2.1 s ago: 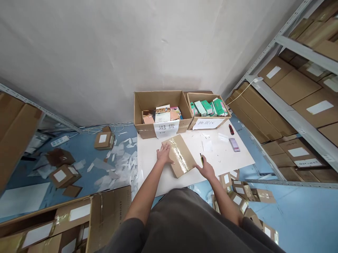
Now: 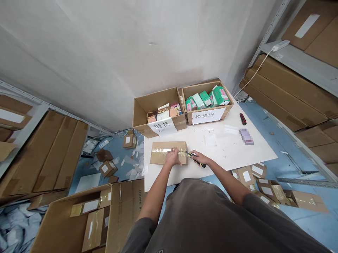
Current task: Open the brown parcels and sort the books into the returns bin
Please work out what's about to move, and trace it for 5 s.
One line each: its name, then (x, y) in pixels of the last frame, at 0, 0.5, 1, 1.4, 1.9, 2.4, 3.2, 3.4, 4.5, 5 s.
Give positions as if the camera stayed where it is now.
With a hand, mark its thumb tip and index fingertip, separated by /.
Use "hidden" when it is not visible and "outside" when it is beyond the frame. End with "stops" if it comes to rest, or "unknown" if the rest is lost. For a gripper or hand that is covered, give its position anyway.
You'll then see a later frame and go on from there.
brown cardboard parcel: (168, 153) (168, 153) (169, 153) (169, 153) (168, 153) (168, 153) (169, 154) (168, 154) (177, 152) (174, 150)
black and yellow utility knife: (194, 158) (192, 158) (192, 157) (191, 152) (193, 156) (194, 162) (190, 156) (189, 155) (191, 137) (192, 144)
left hand: (181, 167)/(179, 152) (180, 167)/(179, 152) (179, 167)/(178, 153) (180, 167)/(179, 153) (180, 166)/(179, 153) (180, 164)/(179, 150) (178, 153)/(175, 142) (177, 152)/(175, 143) (177, 163)/(178, 151) (180, 169)/(180, 154)
right hand: (192, 157)/(190, 154) (190, 157)/(189, 154) (190, 156)/(188, 153) (190, 154)/(193, 155) (189, 155)/(193, 158) (191, 160)/(195, 164) (190, 157)/(189, 152) (189, 157)/(190, 151) (185, 142)/(191, 137) (186, 151)/(192, 144)

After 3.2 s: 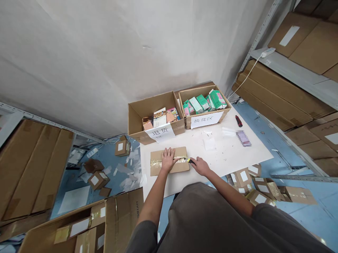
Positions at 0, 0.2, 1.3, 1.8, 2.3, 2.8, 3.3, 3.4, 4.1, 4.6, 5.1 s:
brown cardboard parcel: (170, 161) (169, 161) (179, 159) (175, 156) (171, 163) stops
black and yellow utility knife: (192, 162) (191, 161) (192, 142) (193, 149) (187, 144) (198, 163) (197, 160) (197, 161) (193, 158) (200, 163) (205, 168)
left hand: (179, 159)/(175, 149) (179, 159)/(175, 149) (180, 171)/(179, 158) (183, 176)/(181, 161) (185, 176)/(181, 160) (189, 175)/(181, 159) (189, 176)/(180, 159) (189, 176)/(180, 159) (189, 177)/(182, 162) (189, 177)/(181, 160) (182, 168)/(177, 153)
right hand: (192, 163)/(191, 158) (191, 163)/(192, 156) (186, 147)/(191, 142) (188, 157)/(192, 149) (184, 153)/(187, 144) (195, 162)/(196, 164) (195, 163)/(200, 164) (195, 163)/(200, 164) (193, 163)/(198, 162) (195, 166)/(201, 166) (201, 165)/(205, 170)

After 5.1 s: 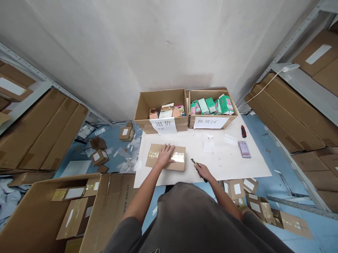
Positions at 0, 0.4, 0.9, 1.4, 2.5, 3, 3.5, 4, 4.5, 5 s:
brown cardboard parcel: (166, 157) (166, 157) (167, 157) (166, 157) (154, 154) (157, 155) (157, 154) (152, 161) (154, 155) (151, 154)
black and yellow utility knife: (198, 168) (189, 163) (206, 153) (203, 166) (210, 161) stops
left hand: (175, 162)/(174, 147) (175, 156)/(173, 146) (175, 154)/(173, 146) (175, 154)/(172, 145) (151, 153)/(149, 148) (141, 157)/(143, 153) (148, 156)/(148, 149) (148, 179)/(148, 161) (149, 175)/(148, 171) (144, 174)/(142, 175)
right hand: (194, 164)/(197, 170) (189, 162)/(188, 163) (202, 156)/(203, 154) (205, 159)/(203, 165) (166, 145)/(171, 142) (160, 143)/(167, 137) (169, 150)/(170, 150) (164, 152)/(163, 156) (155, 152)/(153, 148) (153, 143)/(151, 135)

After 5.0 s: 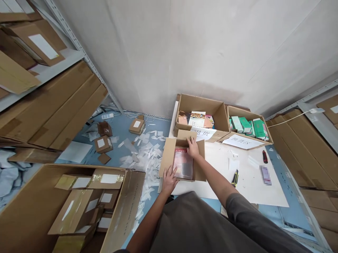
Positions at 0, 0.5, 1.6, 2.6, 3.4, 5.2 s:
brown cardboard parcel: (183, 159) (185, 161) (188, 152) (175, 156) (174, 158) (174, 158)
red book: (183, 164) (182, 162) (200, 160) (253, 171) (219, 163) (217, 166)
translucent plastic wrap: (183, 166) (182, 163) (213, 165) (249, 169) (233, 159) (278, 192)
left hand: (179, 180)/(177, 181) (178, 180)/(177, 181) (183, 172)/(183, 174) (168, 175)/(166, 176) (204, 176)/(201, 170) (203, 175)/(199, 172)
right hand: (189, 149)/(187, 140) (181, 161)/(180, 150) (192, 159)/(189, 154) (245, 158)/(253, 162) (209, 164)/(208, 157) (229, 170)/(229, 164)

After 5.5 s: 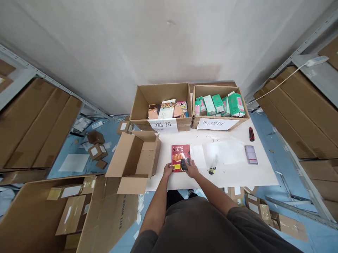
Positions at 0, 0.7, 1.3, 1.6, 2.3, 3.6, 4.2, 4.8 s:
red book: (181, 158) (183, 154) (180, 150) (171, 145) (172, 153) (172, 149) (175, 140) (179, 144)
left hand: (176, 167)/(173, 163) (169, 170)/(169, 156) (169, 160)/(165, 145) (179, 160)/(169, 142) (155, 166)/(155, 141) (156, 167)/(156, 141) (185, 158)/(174, 139) (164, 164)/(163, 138)
right hand: (185, 172)/(184, 162) (192, 162)/(189, 151) (186, 165)/(183, 145) unknown

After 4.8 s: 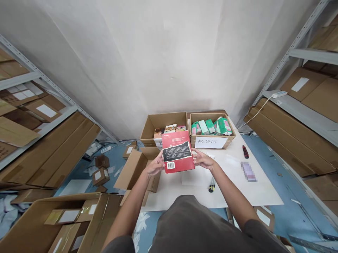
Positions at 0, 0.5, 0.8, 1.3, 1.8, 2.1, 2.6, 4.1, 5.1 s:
red book: (177, 151) (183, 151) (177, 148) (178, 154) (177, 153) (170, 141) (165, 131) (160, 132) (160, 132)
translucent plastic wrap: (196, 176) (196, 176) (196, 176) (196, 176) (196, 176) (196, 176) (196, 176) (194, 173) (165, 169)
left hand: (165, 165)/(166, 148) (174, 160)/(171, 150) (185, 162)/(173, 147) (166, 168)/(164, 150) (164, 160)/(162, 148) (154, 144)/(152, 136) (152, 129)/(149, 125) (173, 186)/(175, 184) (158, 178)/(161, 170)
right hand: (194, 163)/(189, 150) (190, 163)/(188, 148) (181, 170)/(178, 154) (194, 164)/(189, 152) (189, 157)/(186, 147) (174, 141)/(174, 134) (167, 127)/(169, 123) (215, 179)/(216, 174) (169, 167)/(171, 165)

